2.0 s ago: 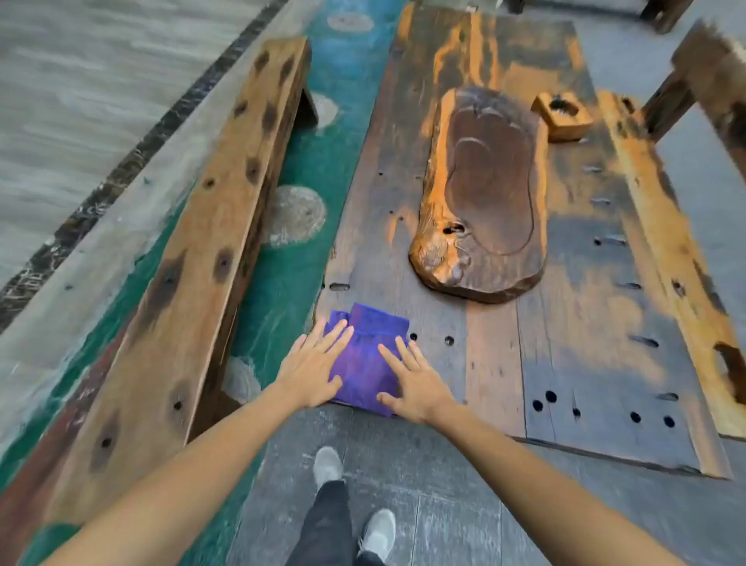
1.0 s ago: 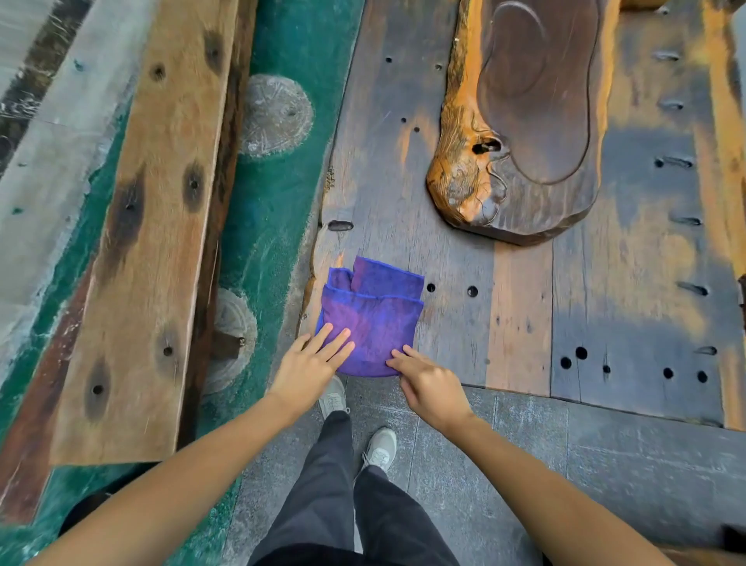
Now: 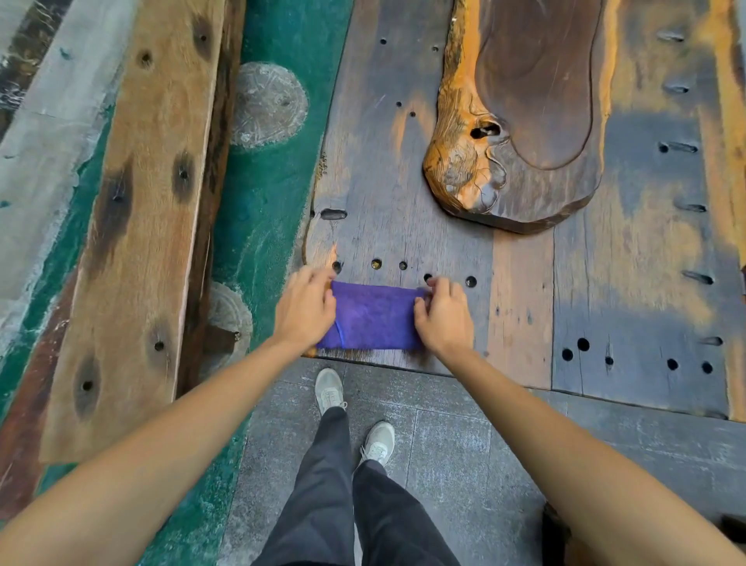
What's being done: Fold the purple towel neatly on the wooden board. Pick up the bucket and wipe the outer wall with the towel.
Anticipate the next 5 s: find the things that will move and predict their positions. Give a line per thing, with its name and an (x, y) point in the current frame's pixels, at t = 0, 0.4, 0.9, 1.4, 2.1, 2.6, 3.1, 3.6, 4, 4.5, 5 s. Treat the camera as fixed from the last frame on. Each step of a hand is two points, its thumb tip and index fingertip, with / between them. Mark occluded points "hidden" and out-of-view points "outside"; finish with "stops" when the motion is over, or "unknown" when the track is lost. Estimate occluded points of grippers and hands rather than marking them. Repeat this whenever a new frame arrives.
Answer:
purple towel: (375, 316) (371, 318) (371, 316) (405, 352) (404, 348) (410, 331) (423, 343) (406, 407) (257, 477) outside outside
left hand: (326, 291)/(333, 278) (361, 341)/(362, 303) (383, 360)/(384, 308) (408, 355)/(415, 338) (399, 353)/(414, 338) (393, 321)/(412, 309) (411, 338)/(416, 329) (402, 403)/(410, 375) (207, 462)/(213, 458) outside outside
right hand: (422, 300)/(429, 289) (383, 337)/(389, 301) (410, 347)/(414, 330) (426, 299)/(430, 298) (414, 354)/(410, 340) (436, 331)/(416, 328) (469, 367)/(431, 351) (400, 407)/(392, 405) (246, 480)/(233, 483) outside outside

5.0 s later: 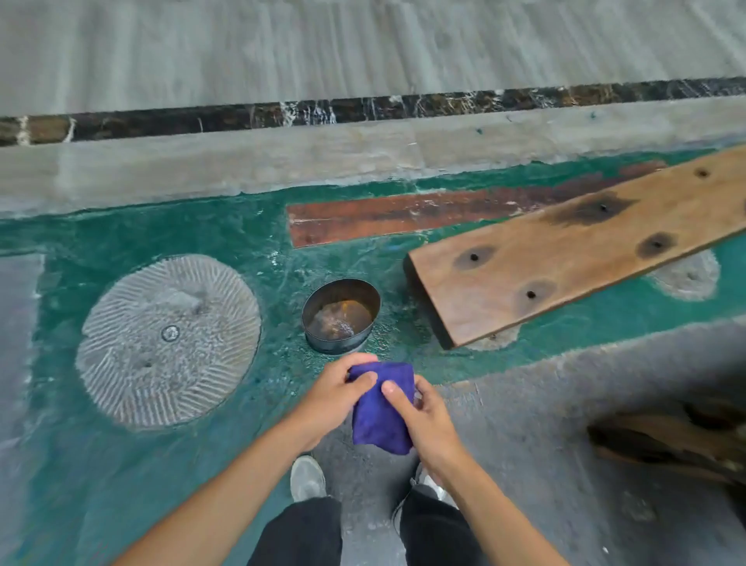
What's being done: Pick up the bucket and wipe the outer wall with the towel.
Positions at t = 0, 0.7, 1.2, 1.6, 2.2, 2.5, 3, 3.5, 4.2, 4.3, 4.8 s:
purple towel: (382, 406) (396, 340) (381, 321) (370, 301) (354, 296) (352, 299) (351, 300) (347, 339) (385, 350) (389, 331) (371, 305)
black bucket: (340, 316) (341, 322) (338, 328) (339, 349) (335, 336) (334, 334) (334, 332) (324, 328) (340, 338) (340, 339) (344, 342)
left hand: (372, 379)/(378, 362) (354, 340)/(360, 333) (339, 319)/(344, 319) (333, 315)/(339, 318) (328, 301)/(337, 296) (327, 298)/(335, 294) (326, 293)/(335, 289) (310, 293)/(316, 285) (335, 303)/(342, 297) (324, 305)/(332, 304) (328, 309)/(339, 309)
right hand: (384, 390)/(388, 386) (394, 342)/(391, 338) (380, 320)/(380, 320) (372, 303)/(366, 299) (352, 302)/(348, 288) (349, 306)/(346, 291) (347, 308)/(344, 294) (348, 350)/(339, 339) (385, 341)/(381, 341) (390, 323)/(386, 324) (367, 307)/(365, 299)

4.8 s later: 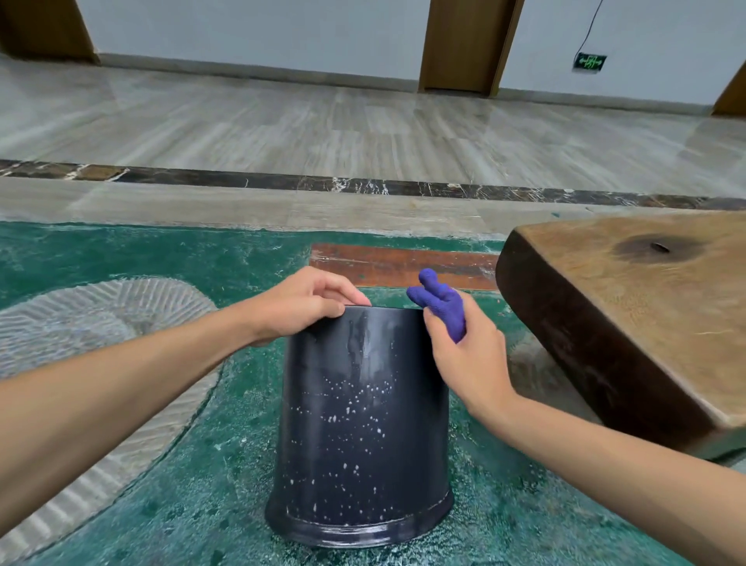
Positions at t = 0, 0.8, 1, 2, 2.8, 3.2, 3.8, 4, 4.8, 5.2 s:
purple towel: (441, 305) (366, 445) (378, 505) (457, 365) (453, 299) (392, 305) (421, 462) (442, 485) (464, 339) (463, 338)
black bucket: (364, 422) (353, 405) (353, 407) (371, 430) (374, 400) (381, 389) (377, 377) (384, 382) (391, 417) (390, 428)
left hand: (341, 307)/(365, 308) (317, 303)/(341, 293) (312, 304)/(337, 295) (329, 307)/(343, 313) (338, 286)/(357, 287) (351, 279)/(364, 270) (353, 271)/(363, 268) (372, 272)/(384, 270) (378, 288)/(390, 295) (360, 308)/(371, 317)
right hand: (432, 310)/(429, 289) (376, 485)/(345, 451) (382, 544)/(354, 509) (449, 346)/(448, 346) (449, 284)/(437, 263) (380, 331)/(372, 287) (433, 502)/(394, 460) (456, 501)/(418, 476) (467, 314)/(451, 314) (465, 313)/(456, 317)

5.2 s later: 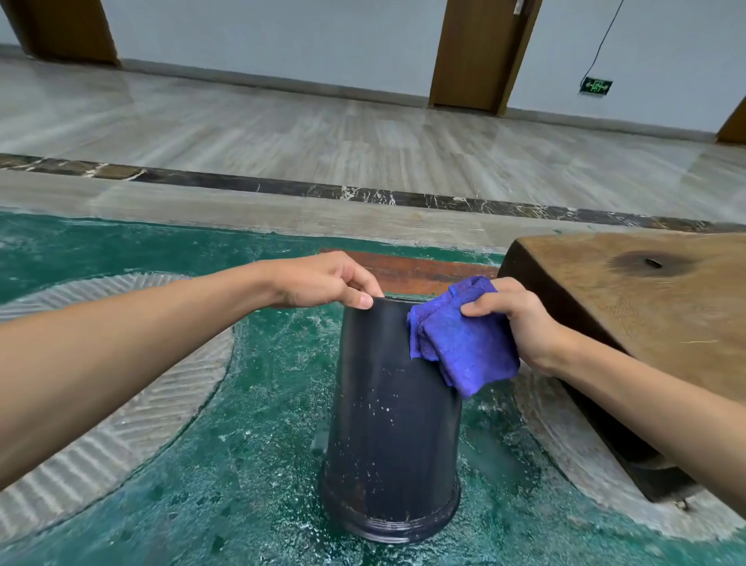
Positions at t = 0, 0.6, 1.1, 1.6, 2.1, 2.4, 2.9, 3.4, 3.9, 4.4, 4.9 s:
purple towel: (465, 336) (463, 306) (431, 281) (402, 336) (408, 436) (412, 504) (500, 294) (463, 282) (457, 288) (435, 298) (443, 390)
black bucket: (394, 418) (367, 395) (384, 381) (384, 369) (384, 365) (396, 375) (410, 390) (422, 382) (423, 376) (417, 364) (410, 360)
left hand: (370, 306)/(380, 314) (340, 285)/(357, 288) (364, 279)/(380, 277) (366, 271)/(382, 270) (373, 267)/(391, 267) (394, 273)/(410, 275) (384, 283)/(400, 279) (380, 284)/(401, 285) (404, 283)/(411, 285) (395, 276)/(402, 276) (392, 277)/(398, 276)
right hand: (468, 314)/(460, 316) (464, 286)/(454, 271) (417, 287)/(420, 253) (398, 367)/(384, 329) (426, 486)/(382, 445) (424, 520)/(381, 497) (505, 276)/(491, 258) (450, 297)/(446, 262) (445, 301)/(445, 267) (425, 323)/(415, 294) (433, 433)/(408, 403)

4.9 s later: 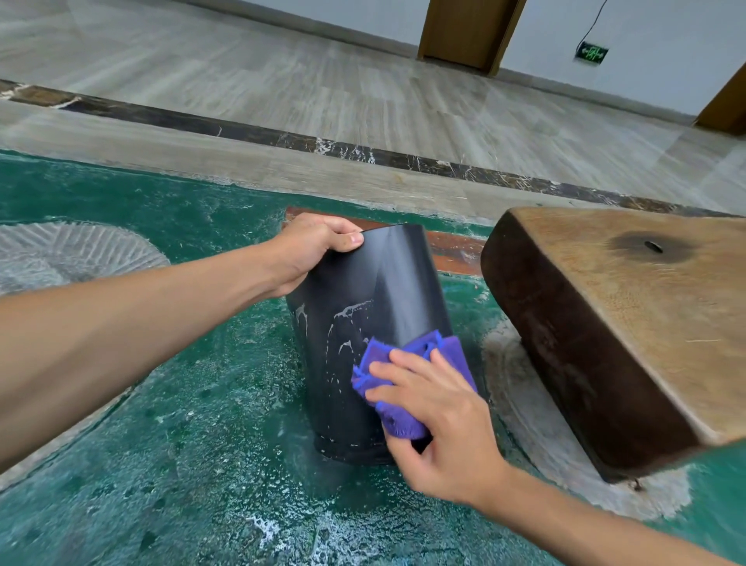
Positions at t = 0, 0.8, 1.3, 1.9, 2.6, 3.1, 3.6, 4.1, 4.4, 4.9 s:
purple towel: (411, 382) (457, 463) (496, 299) (422, 383) (447, 479) (494, 365) (434, 306) (428, 307) (428, 283) (352, 364)
black bucket: (375, 343) (392, 369) (404, 391) (405, 363) (413, 367) (405, 365) (338, 417) (335, 411) (346, 409) (338, 400)
left hand: (360, 245)/(368, 244) (390, 265)/(398, 267) (395, 278)/(390, 299) (401, 264)/(399, 288) (395, 280)/(432, 284) (379, 274)/(371, 297) (349, 284)/(351, 305) (295, 296)/(336, 284) (321, 292)/(348, 292) (315, 285)/(346, 282)
right hand: (396, 430)/(370, 395) (463, 467)/(439, 471) (486, 284)/(481, 257) (402, 437)/(378, 391) (452, 516)/(417, 497) (501, 344)/(488, 325) (431, 287)/(427, 266) (422, 292)/(417, 270) (418, 283)/(415, 257) (346, 418)/(314, 376)

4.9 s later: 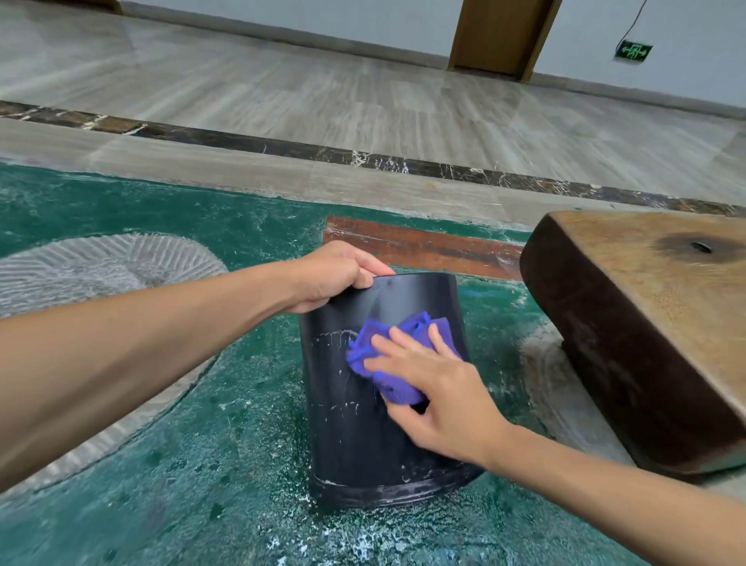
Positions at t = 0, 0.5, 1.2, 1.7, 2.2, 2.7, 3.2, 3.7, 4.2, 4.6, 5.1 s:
purple towel: (401, 356) (401, 532) (509, 371) (524, 316) (448, 327) (436, 446) (500, 434) (501, 349) (504, 343) (538, 289) (455, 284)
black bucket: (387, 390) (398, 400) (404, 417) (416, 408) (428, 403) (420, 390) (427, 405) (437, 417) (401, 415) (419, 387) (429, 389)
left hand: (365, 285)/(394, 282) (390, 293)/(419, 288) (393, 294)/(397, 305) (396, 283)/(410, 296) (402, 284)/(419, 285) (398, 276)/(415, 277) (420, 284)/(436, 284) (399, 302)/(406, 308) (405, 290)/(407, 299) (414, 269)/(425, 265) (420, 267)/(431, 262)
right hand: (396, 405)/(368, 366) (416, 529)/(389, 518) (498, 331)/(526, 345) (544, 286)/(530, 273) (438, 351)/(429, 316) (436, 496)/(404, 450) (505, 395)/(482, 386) (501, 312)/(511, 327) (506, 299)/(504, 312) (557, 249)/(541, 259) (442, 298)/(443, 253)

